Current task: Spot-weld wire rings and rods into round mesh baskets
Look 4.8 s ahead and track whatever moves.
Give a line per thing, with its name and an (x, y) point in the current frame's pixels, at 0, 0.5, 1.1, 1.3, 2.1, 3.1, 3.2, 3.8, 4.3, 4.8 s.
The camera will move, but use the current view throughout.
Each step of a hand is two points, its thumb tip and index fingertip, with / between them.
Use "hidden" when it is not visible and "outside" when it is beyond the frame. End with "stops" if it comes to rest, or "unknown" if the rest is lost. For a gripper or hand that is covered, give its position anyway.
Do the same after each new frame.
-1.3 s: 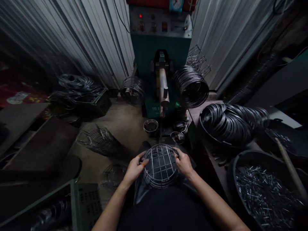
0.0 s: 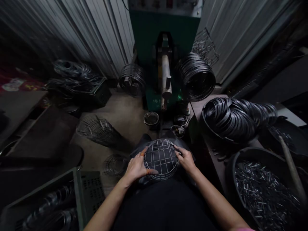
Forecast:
round wire mesh basket: (161, 158) (161, 159) (161, 157) (161, 158) (158, 161) (166, 132) (165, 133) (165, 132) (165, 126) (163, 121)
bunch of short metal rods: (178, 153) (180, 147) (180, 149) (180, 149) (190, 144) (175, 130) (173, 132) (170, 137) hidden hidden
left hand: (156, 172)/(147, 147) (152, 141)/(151, 140) (154, 142)/(151, 144) (153, 140)/(150, 140) (159, 146)/(159, 142) (162, 139)/(162, 125) (163, 139)/(163, 125) (161, 137)/(162, 123) (160, 131)/(160, 118) (160, 122)/(159, 111)
right hand: (175, 152)/(173, 146) (175, 145)/(177, 149) (175, 148)/(178, 152) (177, 146)/(178, 149) (192, 140)/(192, 139) (171, 135)/(172, 134) (171, 135)/(170, 134) (168, 140)/(164, 135) (166, 132)/(163, 131) (166, 123)/(163, 122)

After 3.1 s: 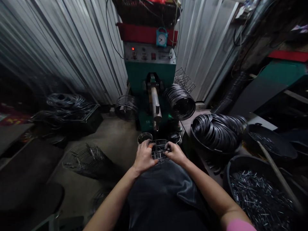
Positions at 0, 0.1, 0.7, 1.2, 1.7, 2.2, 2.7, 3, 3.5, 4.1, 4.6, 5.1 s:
round wire mesh basket: (159, 151) (159, 152) (159, 151) (158, 146) (156, 141) (155, 139) (154, 135) (153, 137) (153, 134) (152, 134) (155, 148) (161, 153)
bunch of short metal rods: (167, 148) (166, 150) (164, 155) hidden hidden hidden hidden hidden (180, 154) (184, 153) (180, 158) (168, 149)
left hand: (157, 158)/(156, 145) (157, 158)/(156, 145) (156, 157)/(155, 143) (154, 151)/(153, 139) (154, 142)/(152, 132) (155, 137)/(151, 128) (154, 134)/(150, 125) unknown
right hand: (165, 154)/(165, 152) (165, 154)/(164, 153) (162, 159)/(158, 154) (160, 151)/(157, 150) (159, 142)/(156, 141) (159, 138)/(155, 136) (163, 132)/(161, 132) (162, 131)/(162, 130) (180, 152)/(181, 151) (184, 148)/(184, 148) (178, 161)/(176, 156) (167, 153)/(165, 151)

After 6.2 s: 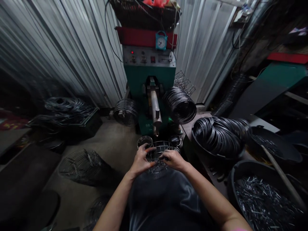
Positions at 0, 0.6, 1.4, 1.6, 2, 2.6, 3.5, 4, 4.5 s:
round wire mesh basket: (158, 157) (158, 148) (157, 141) (157, 142) (155, 141) (152, 140) (155, 156) (157, 154) (156, 149)
bunch of short metal rods: hidden hidden (174, 151) (178, 156) (184, 166) hidden hidden hidden hidden
left hand: (155, 161)/(155, 149) (153, 149)/(153, 138) (152, 144)/(152, 133) (153, 144)/(152, 133) (152, 140)/(149, 131) (150, 147)/(138, 134) (151, 165)/(150, 150) (151, 161)/(150, 147) (151, 154)/(150, 141)
right hand: (162, 160)/(159, 159) (159, 146)/(157, 146) (173, 148)/(173, 146) (178, 163)/(179, 161) (183, 160)/(184, 159) (179, 168)/(179, 168) (161, 156)/(159, 151) (161, 161)/(156, 157) (159, 152)/(156, 151)

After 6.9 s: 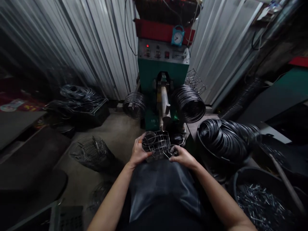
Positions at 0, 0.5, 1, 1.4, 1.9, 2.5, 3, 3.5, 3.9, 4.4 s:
round wire mesh basket: (157, 145) (165, 153) (164, 155) (163, 153) (162, 145) (162, 139) (162, 136) (161, 136) (159, 135) (160, 147)
bunch of short metal rods: (171, 153) (168, 154) (168, 158) hidden hidden hidden hidden hidden hidden (175, 153)
left hand: (152, 152)/(146, 135) (160, 160)/(161, 141) (160, 159)/(161, 141) (160, 157)/(160, 139) (158, 147)/(158, 131) (160, 140)/(158, 126) (160, 136)/(158, 123) (161, 133)/(157, 121) (154, 141)/(147, 128) (153, 153)/(149, 136)
right hand: (170, 160)/(172, 154) (167, 156)/(164, 154) (167, 162)/(162, 159) (166, 158)/(162, 156) (164, 148)/(161, 147) (164, 139)/(162, 139) (174, 161)/(173, 158) (184, 159)/(184, 160) (182, 161)/(181, 161) (172, 160)/(172, 154)

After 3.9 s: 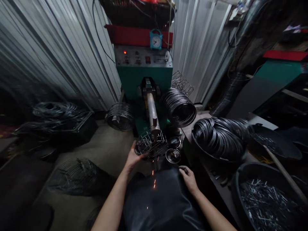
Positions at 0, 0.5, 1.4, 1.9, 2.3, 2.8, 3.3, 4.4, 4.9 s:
round wire mesh basket: (151, 145) (153, 160) (157, 166) (156, 160) (155, 154) (153, 150) (154, 147) (150, 145) (155, 163)
left hand: (147, 153)/(137, 139) (147, 168)/(140, 149) (154, 173)/(151, 150) (152, 165)/(150, 145) (153, 156)/(150, 138) (153, 150)/(148, 135) (151, 147)/(145, 133) (148, 153)/(136, 142) (152, 172)/(145, 151)
right hand: (180, 170)/(179, 169) (168, 173)/(167, 166) (161, 172)/(157, 169) (159, 165)/(156, 163) (158, 154)/(155, 153) (158, 148)/(156, 141) (178, 169)/(177, 168) (174, 180)/(174, 178) (163, 172)/(163, 166)

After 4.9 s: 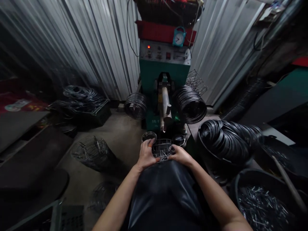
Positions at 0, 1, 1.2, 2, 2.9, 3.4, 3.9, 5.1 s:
round wire mesh basket: (162, 150) (163, 151) (164, 150) (163, 142) (162, 136) (159, 134) (159, 133) (141, 152)
left hand: (158, 157)/(155, 138) (160, 156)/(158, 138) (160, 154)/(159, 137) (161, 142)/(158, 127) (161, 134)/(156, 123) (156, 121)/(154, 124) (150, 124)/(151, 125) (82, 205)/(85, 203)
right hand: (169, 158)/(169, 153) (166, 159)/(162, 155) (166, 156)/(162, 154) (165, 142)/(163, 141) (182, 160)/(178, 159) (170, 123)/(168, 124) unknown

